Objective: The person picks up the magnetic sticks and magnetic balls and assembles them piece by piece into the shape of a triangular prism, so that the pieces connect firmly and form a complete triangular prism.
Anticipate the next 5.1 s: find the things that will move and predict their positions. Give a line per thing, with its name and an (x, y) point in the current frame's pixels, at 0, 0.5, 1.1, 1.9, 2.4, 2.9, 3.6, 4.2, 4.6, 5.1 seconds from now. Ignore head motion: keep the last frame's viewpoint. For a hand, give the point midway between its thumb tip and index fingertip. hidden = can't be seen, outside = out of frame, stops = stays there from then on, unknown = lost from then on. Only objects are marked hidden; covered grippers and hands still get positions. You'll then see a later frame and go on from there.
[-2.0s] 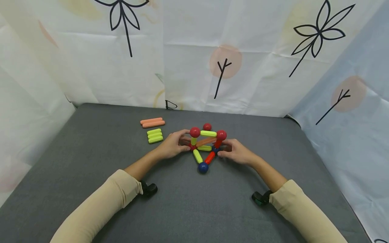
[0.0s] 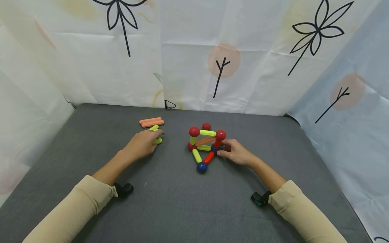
short lime green magnetic stick: (157, 141) (196, 155) (203, 161) stops
red magnetic ball: (206, 126) (206, 126) (206, 126) (207, 127) (195, 117) (204, 147) (205, 154) stops
long orange magnetic stick: (153, 124) (153, 124) (153, 124) (153, 124) (153, 124) (153, 124) (153, 124) (155, 123) (154, 124) (173, 137)
left hand: (161, 140) (197, 157) (189, 136) (206, 130) (195, 113) (206, 144) (175, 123) (152, 123) (152, 123) (175, 140)

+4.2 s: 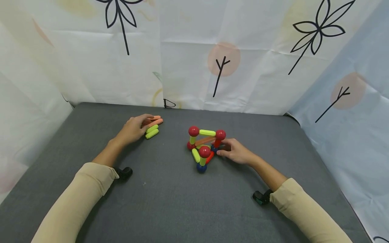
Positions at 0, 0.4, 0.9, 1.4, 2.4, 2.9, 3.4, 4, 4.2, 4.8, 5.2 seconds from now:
short lime green magnetic stick: (152, 134) (152, 134) (152, 134) (152, 134) (161, 139) (165, 140) (193, 144) (200, 144) (200, 144) (198, 141) (197, 141)
red magnetic ball: (205, 152) (205, 152) (205, 152) (205, 152) (205, 152) (205, 152) (205, 152) (205, 152) (205, 152) (205, 152) (198, 155)
long orange magnetic stick: (154, 123) (153, 124) (173, 137) (192, 151) (195, 155) (195, 155) (195, 155) (195, 155) (195, 155) (195, 155) (193, 147)
left hand: (151, 122) (152, 122) (174, 139) (193, 153) (167, 139) (166, 138) (193, 142) (200, 143) (198, 143) (190, 146) (195, 158)

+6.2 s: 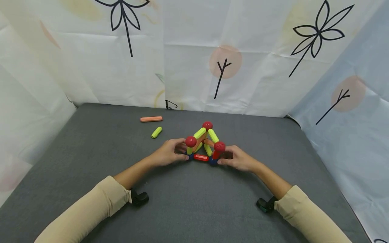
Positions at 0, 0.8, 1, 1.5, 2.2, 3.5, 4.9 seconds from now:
short lime green magnetic stick: (157, 132) (157, 132) (157, 132) (157, 132) (157, 132) (157, 132) (184, 123)
long orange magnetic stick: (151, 119) (151, 119) (153, 118) (160, 118) (187, 159) (203, 151) (203, 151)
left hand: (189, 151) (148, 113) (149, 116) (157, 121) (188, 160) (191, 160) (180, 122)

